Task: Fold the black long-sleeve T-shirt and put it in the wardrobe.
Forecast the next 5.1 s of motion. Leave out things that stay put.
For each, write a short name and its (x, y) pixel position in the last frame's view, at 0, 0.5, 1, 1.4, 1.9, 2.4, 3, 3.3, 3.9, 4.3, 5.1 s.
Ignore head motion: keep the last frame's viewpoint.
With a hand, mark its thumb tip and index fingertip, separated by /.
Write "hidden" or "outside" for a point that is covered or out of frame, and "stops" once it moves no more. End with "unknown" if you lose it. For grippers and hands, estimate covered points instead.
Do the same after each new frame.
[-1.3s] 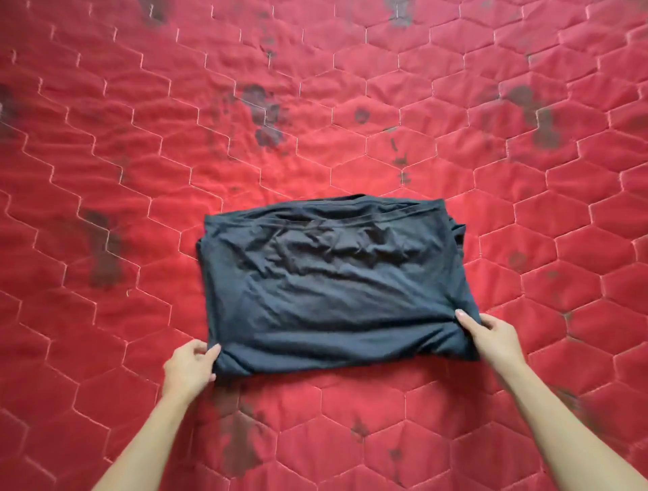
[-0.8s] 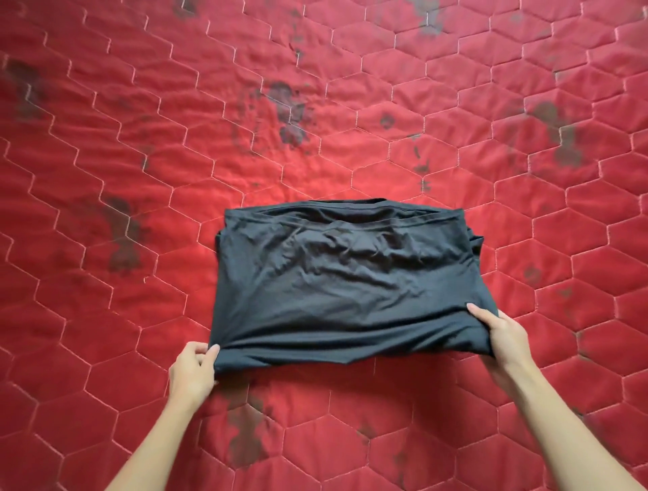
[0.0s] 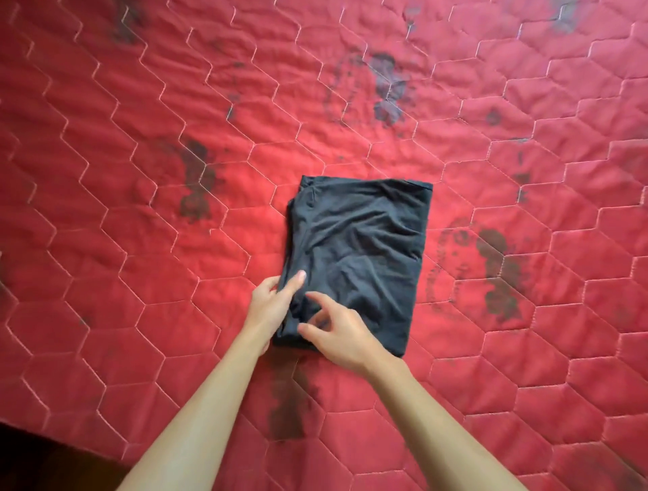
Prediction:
black long-sleeve T-shirt: (354, 263) (357, 264) (357, 264) (357, 264) (367, 311) (372, 277) (367, 271) (369, 272) (403, 246) hidden hidden
left hand: (304, 276)/(298, 282) (287, 298)/(297, 264) (330, 244)/(313, 217) (311, 313)/(288, 286) (310, 365)/(308, 337) (332, 243)/(313, 226) (354, 274)/(349, 241) (327, 264)/(295, 244) (343, 211)/(332, 209) unknown
right hand: (299, 326)/(303, 292) (371, 319)/(364, 282) (410, 250)/(432, 224) (392, 322)/(402, 321) (418, 374)/(420, 334) (456, 252)/(436, 257) (385, 285)/(397, 255) (412, 288)/(435, 267) (478, 253)/(450, 254) unknown

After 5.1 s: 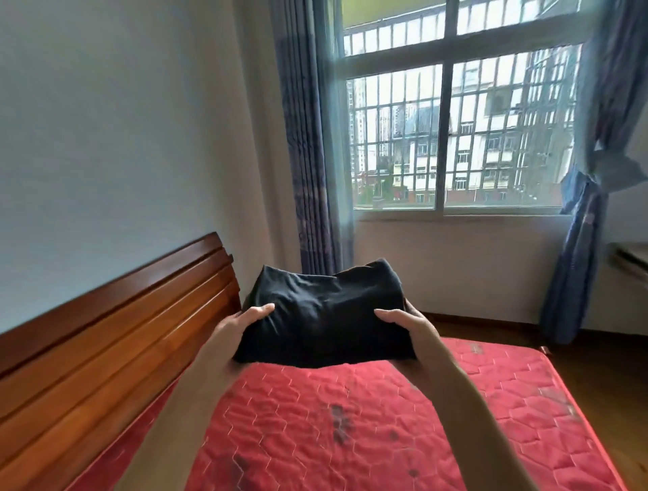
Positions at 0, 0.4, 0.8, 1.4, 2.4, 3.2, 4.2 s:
black long-sleeve T-shirt: (326, 317) (153, 365) outside hidden hidden hidden hidden
left hand: (277, 309)/(281, 311) (76, 372)/(97, 372) outside unknown
right hand: (374, 315)/(367, 290) (217, 347)/(211, 314) outside unknown

